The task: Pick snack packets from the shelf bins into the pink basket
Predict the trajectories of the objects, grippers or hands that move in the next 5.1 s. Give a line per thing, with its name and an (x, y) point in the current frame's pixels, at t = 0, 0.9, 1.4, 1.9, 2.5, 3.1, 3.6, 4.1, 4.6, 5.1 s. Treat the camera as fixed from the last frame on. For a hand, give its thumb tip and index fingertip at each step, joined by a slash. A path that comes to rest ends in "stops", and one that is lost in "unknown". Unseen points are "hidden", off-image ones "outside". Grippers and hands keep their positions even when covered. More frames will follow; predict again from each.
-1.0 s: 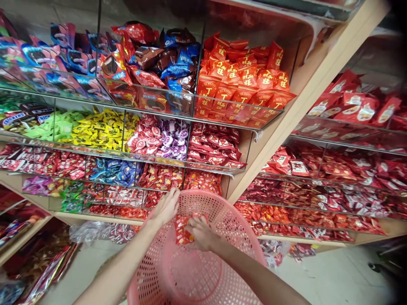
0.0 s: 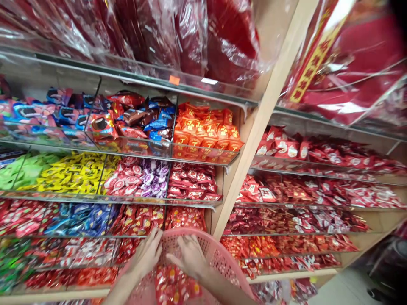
pink plastic basket: (188, 271) (190, 243) (192, 245) (195, 248) (196, 252) (194, 253) (192, 257) (192, 265) (187, 283) (187, 284)
small red snack packet: hidden hidden (176, 237) (163, 248) (169, 249) (168, 248) (171, 249) (177, 245) (181, 257) (186, 266)
right hand: (169, 257)/(176, 248) (181, 219)/(178, 203) (177, 249)/(180, 230) (152, 263)/(158, 255) (164, 256)/(165, 250) (174, 237)/(173, 241) (176, 236)/(173, 241) (182, 234)/(179, 239) (184, 250)/(184, 250) (193, 260)/(190, 256)

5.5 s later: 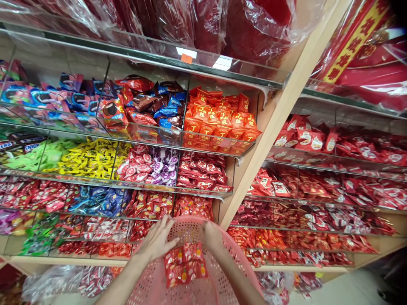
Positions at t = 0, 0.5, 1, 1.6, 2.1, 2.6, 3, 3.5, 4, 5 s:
pink plastic basket: (193, 265) (186, 258) (187, 259) (191, 270) (190, 272) (191, 272) (189, 272) (188, 272) (186, 276) (186, 280)
left hand: (177, 238)/(177, 222) (176, 238)/(174, 222) (176, 237)/(174, 222) (176, 237)/(175, 223) (175, 231)/(175, 223) (176, 231)/(176, 223) (176, 232)/(175, 221) (174, 235)/(173, 223) (175, 235)/(173, 222) (170, 230)/(171, 235)
right hand: (203, 227)/(201, 230) (193, 211)/(191, 202) (193, 208)/(193, 200) (196, 213)/(193, 216) unknown

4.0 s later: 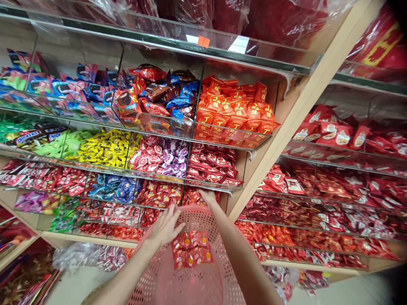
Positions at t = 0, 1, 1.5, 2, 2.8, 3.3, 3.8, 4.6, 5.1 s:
pink plastic basket: (194, 261) (194, 265) (193, 267) (193, 269) (197, 278) (195, 276) (196, 277) stops
small red snack packet: hidden (187, 222) (188, 221) (188, 220) (203, 237) (202, 239) (204, 244) (199, 242) (199, 241)
left hand: (183, 223)/(181, 212) (179, 218)/(180, 223) (179, 214)/(179, 219) (179, 215)/(180, 219) (183, 217)/(183, 215) stops

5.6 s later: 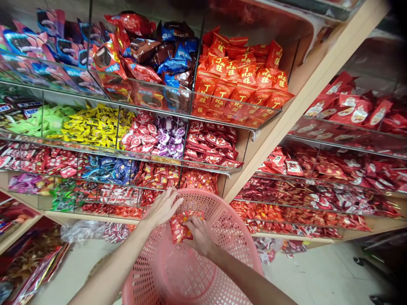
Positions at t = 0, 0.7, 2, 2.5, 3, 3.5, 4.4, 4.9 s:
small red snack packet: hidden hidden hidden hidden (215, 179) (203, 190) (199, 192) (198, 212)

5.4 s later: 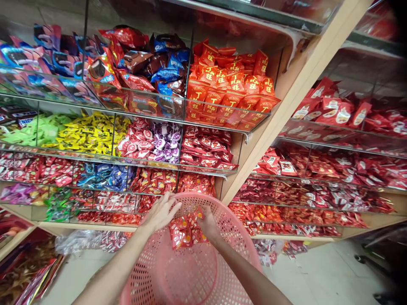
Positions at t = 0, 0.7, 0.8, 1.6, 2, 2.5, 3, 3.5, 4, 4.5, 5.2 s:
pink plastic basket: (191, 254) (191, 255) (189, 254) (176, 260) (166, 263) (185, 260) (174, 266) (173, 262) (175, 262) (177, 261) (178, 258)
small red snack packet: (196, 218) (196, 220) (182, 228) (182, 228) (182, 228) (182, 228) (182, 228) (182, 228) hidden hidden hidden
left hand: (179, 205)/(178, 207) (181, 204)/(178, 207) (180, 204)/(178, 206) (163, 206)/(162, 202) (158, 206)/(153, 207) (170, 204)/(165, 204) (163, 204)/(157, 203) (165, 198)/(161, 200) stops

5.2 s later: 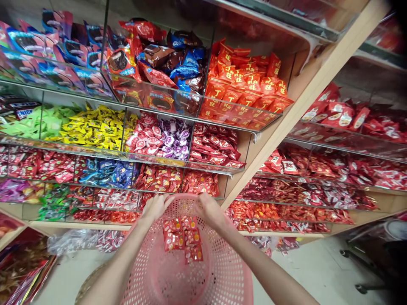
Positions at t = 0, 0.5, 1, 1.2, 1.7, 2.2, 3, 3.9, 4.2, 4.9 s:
pink plastic basket: (186, 254) (187, 256) (185, 262) (184, 261) (183, 262) (185, 261) (185, 258) stops
small red snack packet: hidden (208, 184) (195, 222) (194, 224) (191, 233) (191, 234) (191, 234) hidden hidden hidden
small red snack packet: hidden hidden hidden hidden hidden hidden hidden (188, 218) (177, 222) (172, 217)
left hand: (172, 197)/(169, 199) (171, 198)/(167, 201) (173, 199)/(168, 200) (173, 198)/(168, 198) (173, 198)/(168, 198) (173, 198)/(169, 198) (173, 198)/(168, 199) (168, 203)/(171, 201) (175, 211)/(173, 213) (171, 206)/(169, 211)
right hand: (196, 207)/(197, 204) (210, 182)/(209, 185) (199, 216)/(202, 220) (199, 220)/(202, 220) (201, 246)/(200, 241) (199, 238)/(205, 238) unknown

